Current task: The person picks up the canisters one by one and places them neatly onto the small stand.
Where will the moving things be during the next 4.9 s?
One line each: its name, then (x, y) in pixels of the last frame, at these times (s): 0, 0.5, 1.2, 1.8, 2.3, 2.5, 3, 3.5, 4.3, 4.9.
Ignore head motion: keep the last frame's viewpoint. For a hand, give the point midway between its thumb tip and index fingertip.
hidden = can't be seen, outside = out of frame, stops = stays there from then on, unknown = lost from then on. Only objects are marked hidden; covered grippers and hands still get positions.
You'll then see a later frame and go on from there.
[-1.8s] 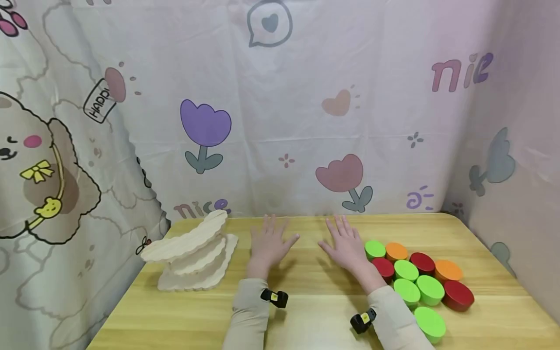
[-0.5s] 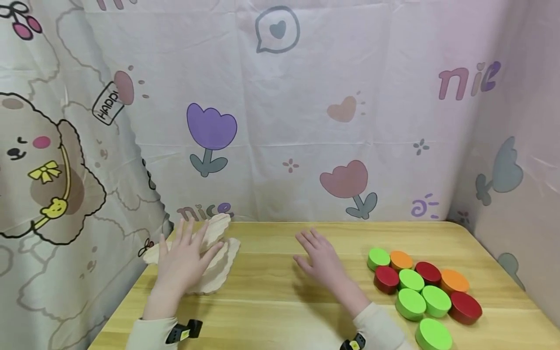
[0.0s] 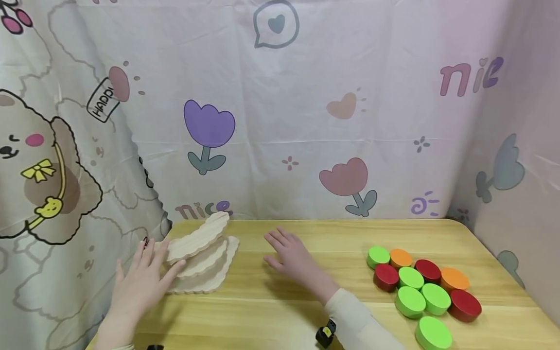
tiered wooden stand: (198, 259) (198, 259) (193, 261) (203, 254) (212, 251) (217, 250) (242, 247) (268, 244) (302, 242) (308, 240)
left hand: (166, 251) (146, 268) (148, 272) (157, 264) (168, 258) (175, 256) (201, 247) (226, 233) (267, 229) (273, 223)
right hand: (258, 248) (232, 239) (214, 231) (222, 231) (233, 231) (239, 231) (263, 231) (290, 229) (325, 227) (336, 230)

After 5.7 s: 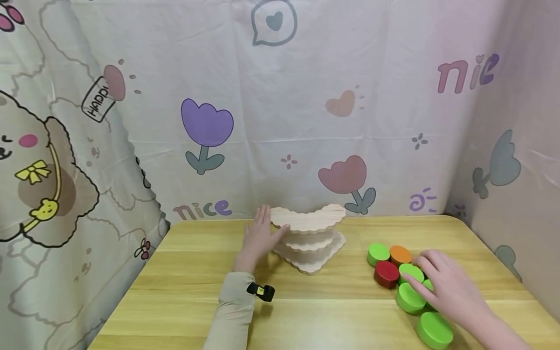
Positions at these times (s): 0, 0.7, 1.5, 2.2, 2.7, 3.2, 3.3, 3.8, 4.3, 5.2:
green round canister: (434, 331) (434, 331) (434, 328) (411, 325) (380, 310) (356, 288) (352, 283) (336, 258) (323, 236) (296, 210)
right hand: (404, 276) (430, 328) (433, 341) (402, 326) (372, 316) (350, 294) (345, 287) (330, 259) (318, 238) (289, 210)

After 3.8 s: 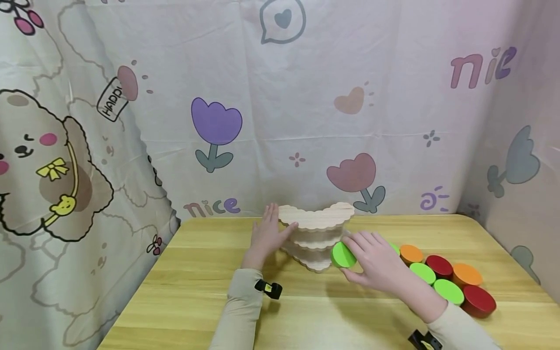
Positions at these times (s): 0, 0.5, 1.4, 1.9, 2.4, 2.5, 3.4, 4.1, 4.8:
green round canister: (344, 256) (332, 234) (304, 208) (294, 205) (289, 205) stops
right hand: (338, 257) (326, 236) (297, 207) (287, 204) (282, 204) (282, 203) (280, 199) (305, 198) (334, 221)

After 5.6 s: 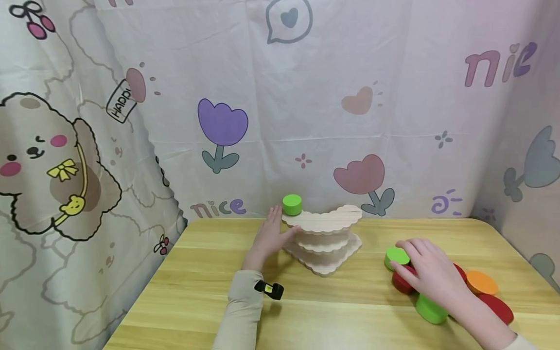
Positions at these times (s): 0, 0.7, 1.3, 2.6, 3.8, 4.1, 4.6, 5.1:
green round canister: (431, 310) (431, 310) (431, 305) (418, 295) (356, 256) (346, 245) (332, 225) (319, 214)
right hand: (392, 259) (417, 302) (421, 309) (408, 296) (348, 258) (339, 247) (326, 227) (312, 215)

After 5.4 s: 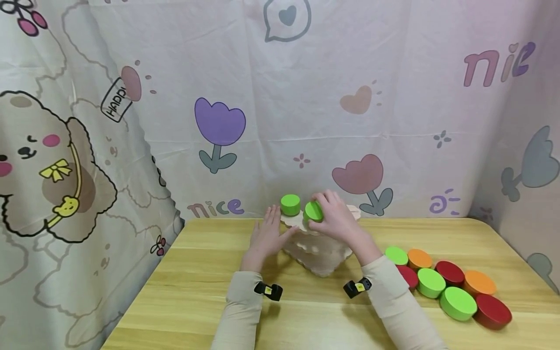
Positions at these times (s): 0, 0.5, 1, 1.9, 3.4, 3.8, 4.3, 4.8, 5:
right hand: (306, 213) (303, 210) (301, 209) (303, 207) (364, 255) (380, 267) (395, 276) (396, 280) (396, 281)

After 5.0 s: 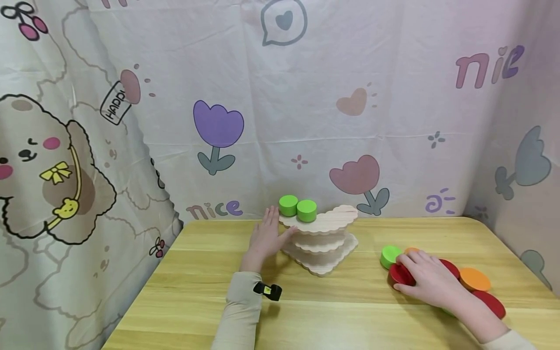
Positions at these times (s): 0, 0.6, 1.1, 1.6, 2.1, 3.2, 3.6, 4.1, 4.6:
red round canister: (401, 276) (398, 277) (391, 277) (376, 265) (356, 252) (336, 216) (332, 212) (329, 211) (328, 211)
right hand: (393, 279) (390, 280) (382, 279) (368, 266) (349, 254) (330, 217) (326, 213) (322, 212) (321, 211)

